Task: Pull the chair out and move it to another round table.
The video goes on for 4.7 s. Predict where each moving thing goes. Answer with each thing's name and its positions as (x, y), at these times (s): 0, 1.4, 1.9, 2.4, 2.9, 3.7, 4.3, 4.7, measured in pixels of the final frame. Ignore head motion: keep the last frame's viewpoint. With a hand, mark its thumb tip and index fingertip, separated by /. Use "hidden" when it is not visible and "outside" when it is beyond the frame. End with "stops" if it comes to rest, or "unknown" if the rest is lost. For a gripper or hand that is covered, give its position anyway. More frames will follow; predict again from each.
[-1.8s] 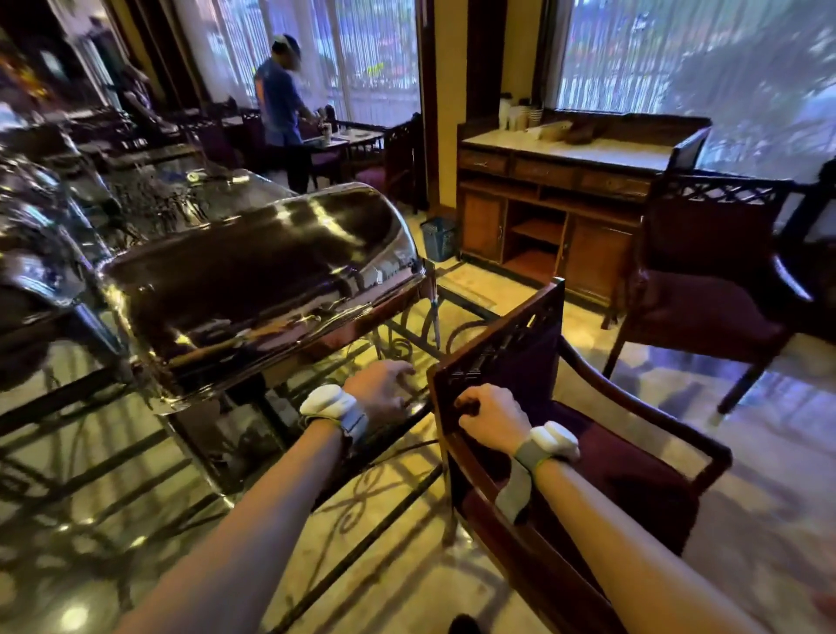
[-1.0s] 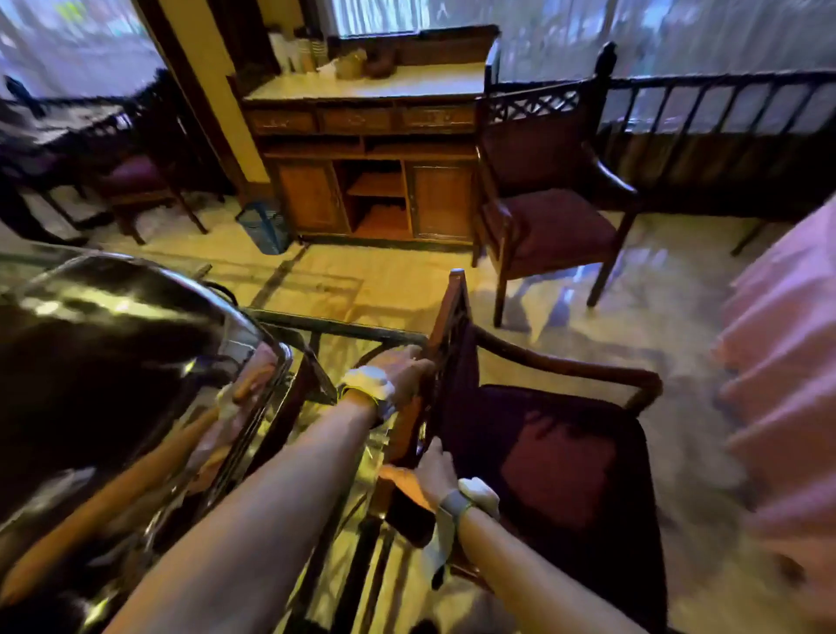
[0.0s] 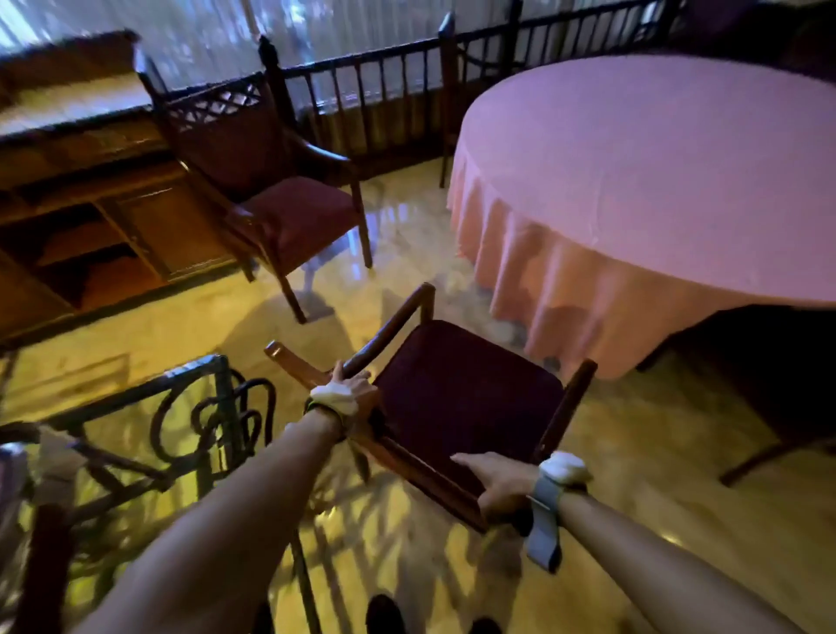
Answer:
wooden armchair with purple upholstery: (444, 412) (540, 385) (553, 350) (585, 312) (585, 310) (573, 307) (588, 318) (591, 323)
left hand: (379, 411)/(379, 406) (489, 359)/(495, 354) (509, 322)/(518, 316) (549, 273)/(556, 270) (553, 267)/(561, 264) unknown
right hand: (479, 505)/(454, 455) (590, 422)/(614, 419) (614, 373)/(626, 376) (639, 313)/(658, 319) (645, 306)/(665, 309) (639, 303)/(644, 308) (673, 306)/(682, 306) (675, 319)/(672, 319)

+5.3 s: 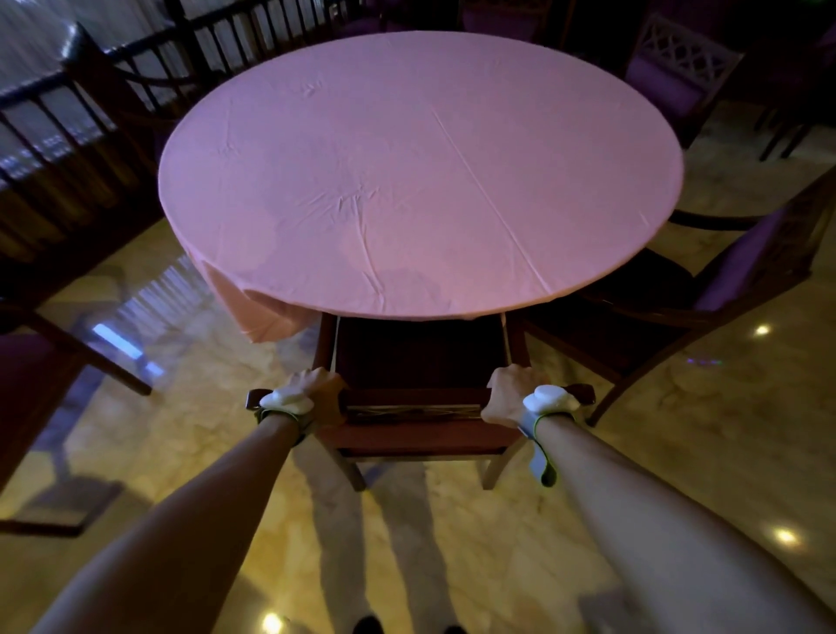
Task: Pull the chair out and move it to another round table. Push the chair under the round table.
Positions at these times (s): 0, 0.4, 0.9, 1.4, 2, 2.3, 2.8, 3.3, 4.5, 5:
wooden armchair with purple upholstery: (421, 396) (420, 398) (334, 388) stops
wooden armchair with purple upholstery: (33, 386) (33, 386) (33, 386) (33, 386) (33, 386) (33, 386) (33, 386) (33, 386) hidden outside
left hand: (344, 410)/(347, 398) (345, 410)/(349, 397) (296, 401)/(292, 369) outside outside outside outside outside unknown
right hand: (496, 413)/(493, 402) (498, 417)/(494, 415) (376, 384)/(369, 365) (16, 388)/(13, 375) outside outside outside outside unknown

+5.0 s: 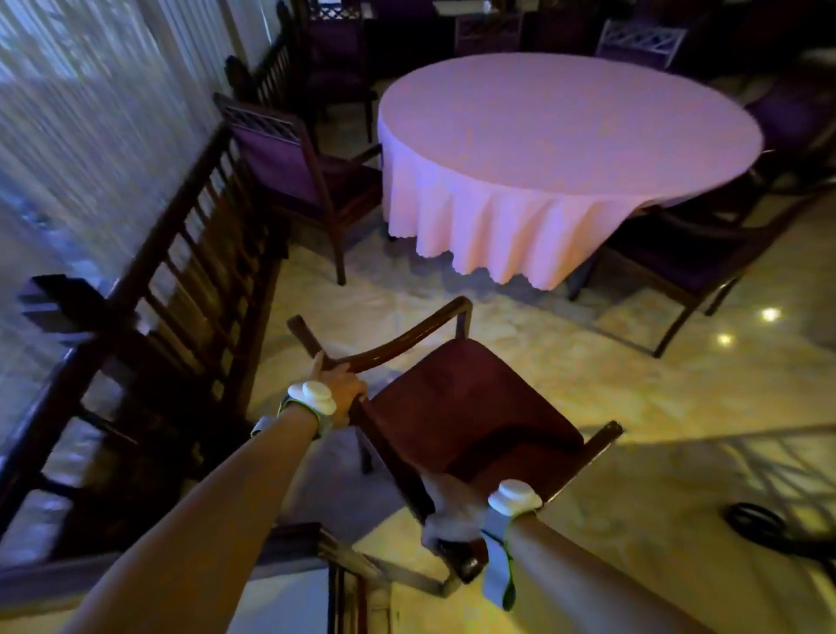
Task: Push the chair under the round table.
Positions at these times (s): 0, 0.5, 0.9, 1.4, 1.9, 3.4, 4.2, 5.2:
wooden armchair with purple upholstery: (451, 431) (501, 433) (502, 428) (510, 407) (521, 372) (526, 308) (525, 274) (524, 265)
left hand: (350, 414)/(360, 403) (473, 460)/(477, 434) (458, 447)/(476, 429) (479, 396)/(496, 384) (515, 338)/(527, 324) (529, 250)/(537, 243) (524, 208)/(531, 201) (531, 193)/(538, 187)

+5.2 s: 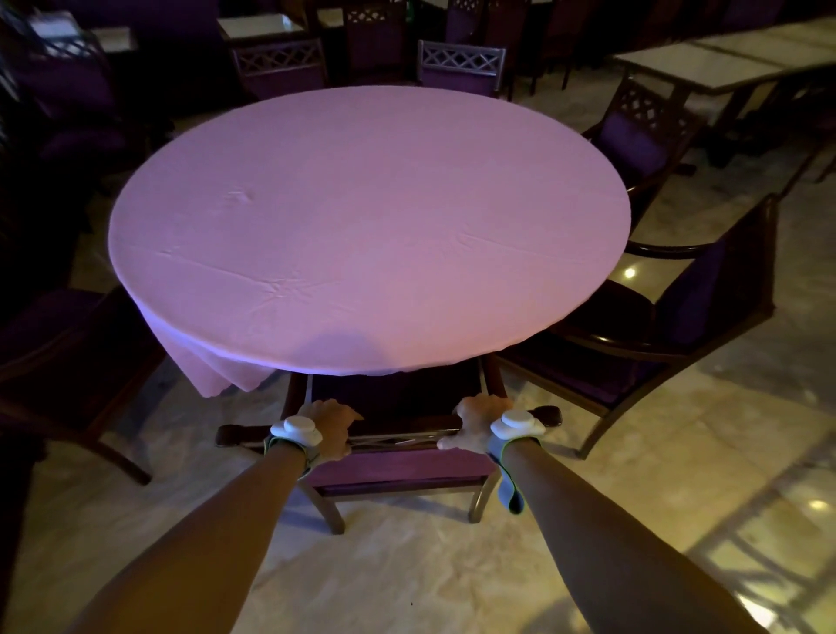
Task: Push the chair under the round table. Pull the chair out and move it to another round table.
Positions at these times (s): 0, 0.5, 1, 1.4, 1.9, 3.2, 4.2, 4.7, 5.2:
wooden armchair with purple upholstery: (396, 434) (396, 430) (398, 451) (399, 448) (389, 448) (394, 435) (432, 441) stops
left hand: (351, 448)/(366, 415) (354, 453)/(364, 420) (352, 468)/(352, 445) (350, 466)/(355, 441) (339, 465)/(348, 437) (361, 446)/(341, 430) (59, 411)/(61, 377) outside outside
right hand: (434, 444)/(456, 426) (450, 444)/(456, 430) (449, 452)/(455, 443) (461, 463)/(458, 449) (440, 464)/(443, 449) (451, 440)/(475, 429) (121, 404)/(116, 390) outside outside

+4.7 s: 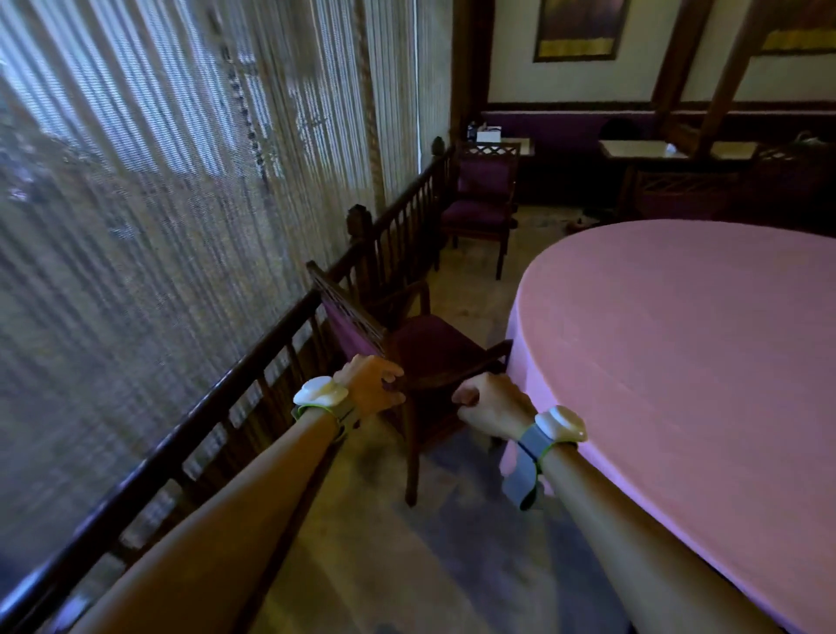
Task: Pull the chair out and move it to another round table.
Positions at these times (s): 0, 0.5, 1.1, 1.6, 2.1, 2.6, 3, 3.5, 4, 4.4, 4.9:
wooden armchair with purple upholstery: (411, 356) (411, 356) (412, 364) (411, 369) (412, 377) (418, 398) (452, 428) (475, 432) (479, 431) (480, 428) (481, 424)
left hand: (404, 396)/(402, 371) (333, 304)/(338, 296) (327, 303)/(345, 290) (325, 297)/(337, 295) (328, 299)/(336, 299) (333, 318)/(343, 319) unknown
right hand: (462, 411)/(451, 400) (366, 313)/(367, 309) (343, 313)/(358, 308) (347, 314)/(354, 317) (349, 323)/(351, 325) (379, 346)/(388, 354) (396, 369)/(406, 377) (432, 371)/(423, 372) (419, 365)/(431, 374) (415, 362)/(428, 372) (412, 354)/(420, 364)

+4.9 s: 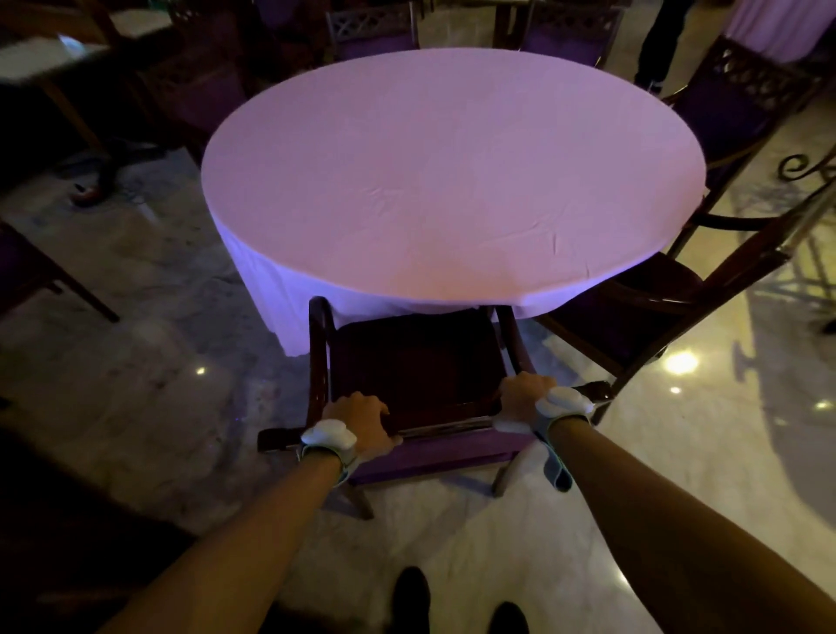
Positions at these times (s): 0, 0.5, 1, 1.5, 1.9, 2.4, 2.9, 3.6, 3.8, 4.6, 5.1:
wooden armchair with purple upholstery: (421, 399) (413, 376) (413, 347) (425, 362) (434, 354) (445, 338) (435, 344) (423, 358) (414, 350) (411, 346) (408, 343)
left hand: (404, 438)/(387, 413) (366, 406)/(352, 395) (379, 366)/(366, 350) (389, 383)/(373, 362) (393, 375)/(374, 356) (411, 345)/(390, 337) (396, 353)/(371, 343) (390, 376)/(367, 366) (373, 367)/(355, 356) (373, 356)/(357, 341) (376, 352)/(361, 337)
right hand: (494, 419)/(506, 413) (428, 407)/(471, 395) (432, 359)/(472, 351) (443, 381)/(486, 374) (455, 368)/(486, 360) (469, 336)/(497, 325) (455, 347)/(485, 341) (460, 365)/(480, 351) (445, 363)/(465, 355) (461, 357)/(470, 350) (453, 348)/(468, 348)

